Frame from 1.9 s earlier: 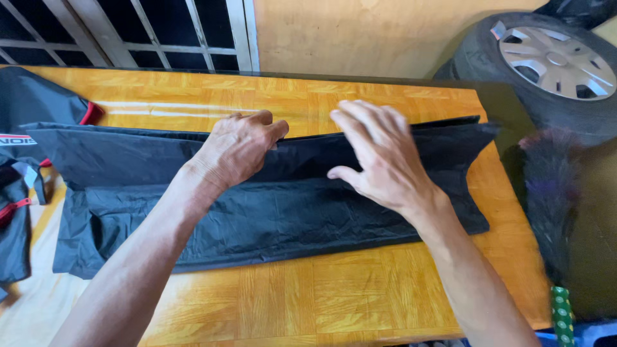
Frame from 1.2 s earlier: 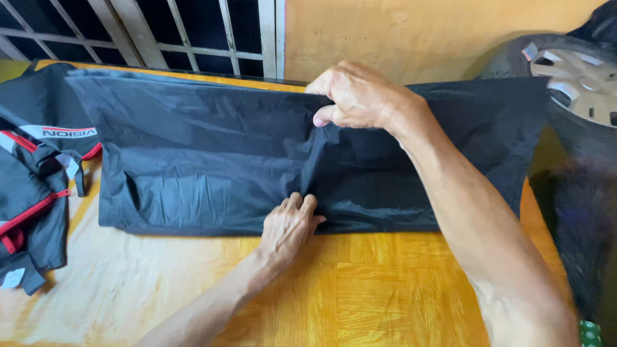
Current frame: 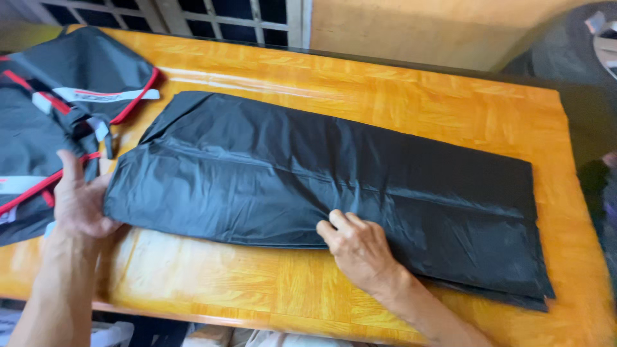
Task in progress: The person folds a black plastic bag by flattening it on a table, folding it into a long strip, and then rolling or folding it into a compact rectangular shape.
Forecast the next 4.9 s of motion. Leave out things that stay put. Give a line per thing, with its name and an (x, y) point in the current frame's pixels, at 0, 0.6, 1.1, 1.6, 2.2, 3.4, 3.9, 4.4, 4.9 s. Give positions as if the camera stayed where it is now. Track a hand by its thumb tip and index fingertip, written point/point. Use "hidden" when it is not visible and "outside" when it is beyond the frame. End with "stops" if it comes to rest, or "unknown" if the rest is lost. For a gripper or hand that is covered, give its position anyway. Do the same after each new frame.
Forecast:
black plastic rain pants (bag-like sheet): (333, 188) (300, 188) (309, 185) (320, 181) (312, 181) (319, 162) (320, 166) (313, 167) (314, 168)
left hand: (62, 158)/(145, 170) (153, 187)/(144, 180) (168, 179)/(152, 171) (304, 246)/(301, 184) (284, 257)/(283, 187) (310, 190)/(306, 154) (320, 138)/(299, 106) (351, 134)/(357, 107) (352, 135)/(356, 112)
right hand: (335, 239)/(332, 244) (309, 202)/(319, 161) (445, 198)/(464, 173) (443, 200)/(460, 173) (329, 265)/(326, 205) (366, 154)/(389, 126) (364, 156)/(385, 124) (363, 152)/(384, 127) (415, 129)/(436, 115)

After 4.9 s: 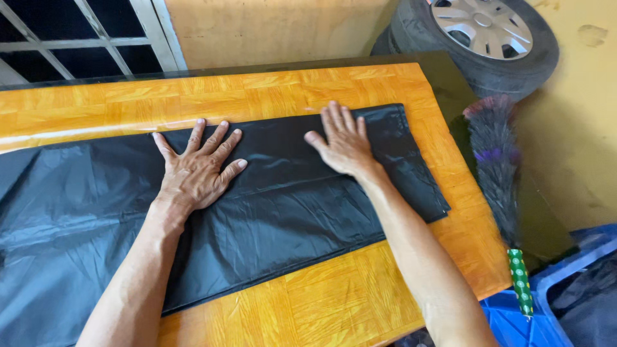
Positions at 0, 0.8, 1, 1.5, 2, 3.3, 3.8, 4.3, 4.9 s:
black plastic rain pants (bag-like sheet): (217, 212) (233, 208) (230, 205) (240, 204) (225, 207) (200, 238) (228, 244) (232, 251) (233, 246)
left hand: (246, 166)/(243, 137) (113, 177)/(40, 149) (111, 172)/(32, 152) (122, 182)/(83, 149) (264, 240)/(247, 217) (286, 273)/(251, 220) (261, 300)/(262, 269) (177, 328)/(159, 271) (184, 324)/(195, 304)
right hand: (309, 138)/(325, 116) (352, 132)/(382, 111) (353, 130)/(383, 111) (355, 131)/(384, 111) (356, 132)/(380, 110) (246, 225)/(240, 219) (269, 268)/(246, 262) stops

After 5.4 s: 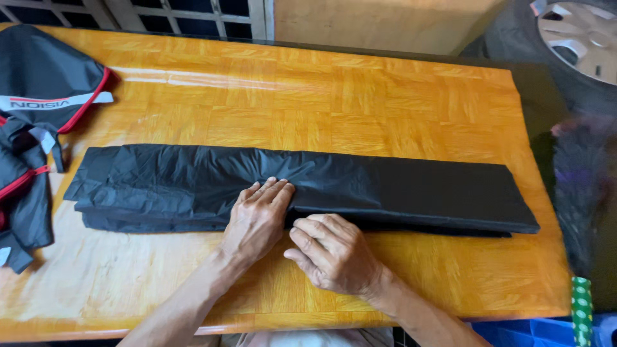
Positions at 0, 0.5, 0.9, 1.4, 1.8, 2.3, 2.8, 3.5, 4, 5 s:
black plastic rain pants (bag-like sheet): (299, 188) (275, 191) (282, 187) (288, 190) (303, 194) (297, 190) stops
left hand: (280, 215)/(292, 194) (282, 224)/(301, 198) (280, 226)/(301, 199) (283, 226)/(304, 200) (309, 239)/(301, 203) (264, 191)/(238, 154) (254, 186)/(234, 152) (218, 185)/(193, 152) (205, 182)/(177, 153) (203, 185)/(148, 150)
right hand: (286, 256)/(293, 239) (355, 230)/(342, 213) (457, 219)/(451, 198) (409, 155)/(407, 133) (296, 189)/(292, 162) (284, 196)/(287, 160) (276, 202)/(286, 160) (231, 194)/(234, 155) (224, 203)/(229, 159) (294, 199)/(303, 154)

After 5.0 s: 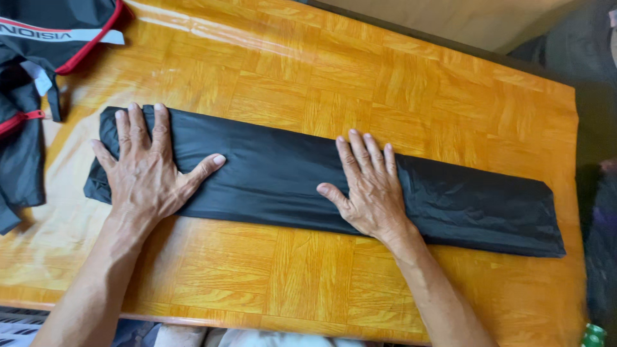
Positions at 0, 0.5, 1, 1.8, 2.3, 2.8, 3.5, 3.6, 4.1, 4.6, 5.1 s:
black plastic rain pants (bag-like sheet): (323, 185) (313, 182) (298, 180) (296, 178) (302, 179) (306, 183) (302, 185) (297, 183) (304, 181) (334, 190) (294, 190)
left hand: (221, 164)/(159, 111) (216, 163)/(161, 107) (183, 149)/(162, 117) (373, 214)/(376, 163) (370, 214)/(376, 162) (377, 227)/(381, 163) (377, 229)/(377, 163) (378, 230)/(379, 163) (330, 201)/(311, 142) (236, 166)/(200, 113) (197, 153)/(176, 111)
right hand: (319, 194)/(339, 145) (454, 195)/(479, 167) (436, 194)/(469, 165) (436, 193)/(468, 168) (382, 192)/(411, 155) (442, 196)/(491, 167) (493, 213)/(526, 179) (438, 208)/(471, 159) (348, 178)/(363, 141) (314, 210)/(342, 149) (192, 218)/(212, 132)

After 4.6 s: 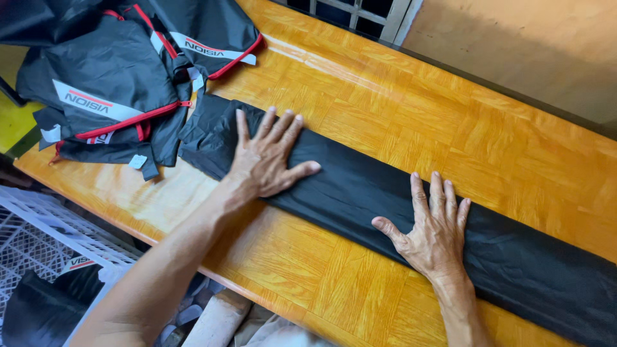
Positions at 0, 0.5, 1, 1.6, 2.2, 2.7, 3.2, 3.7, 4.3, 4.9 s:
black plastic rain pants (bag-like sheet): (400, 214) (364, 204) (351, 189) (354, 197) (361, 194) (384, 202) (388, 207) (400, 203) (375, 200) (366, 197)
left hand: (319, 172)/(300, 125) (291, 155)/(283, 120) (264, 141)/(248, 105) (268, 145)/(259, 107) (393, 230)/(404, 179) (406, 245)/(419, 190) (529, 311)/(543, 249) (532, 292)/(546, 246) (514, 283)/(546, 246) (512, 274)/(540, 243)
right hand: (376, 228)/(414, 180) (273, 206)/(306, 141) (255, 196)/(282, 132) (277, 209)/(306, 143) (373, 234)/(416, 178) (516, 255)/(563, 232) (543, 259)/(570, 236) outside (592, 300)/(598, 324) (584, 313)/(587, 330)

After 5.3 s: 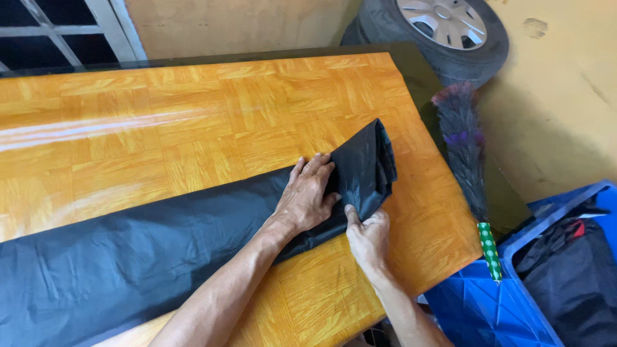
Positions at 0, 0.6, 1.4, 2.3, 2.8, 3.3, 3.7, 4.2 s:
black plastic rain pants (bag-like sheet): (178, 246) (137, 262) (160, 256) (128, 267) (123, 271) (123, 271) (126, 266) (138, 268)
left hand: (338, 202)/(334, 170) (305, 140)/(309, 156) (325, 206)/(322, 170) (304, 164)/(315, 173) (305, 181)/(313, 169) (295, 189)/(301, 162) (289, 180)/(293, 154) (281, 187)/(280, 179)
right hand: (350, 213)/(350, 211) (350, 231)/(335, 198) (354, 209)/(348, 218) (348, 237)/(326, 202) (346, 248)/(308, 211) (322, 240)/(308, 193) (271, 215)/(291, 170) (270, 220)/(288, 174)

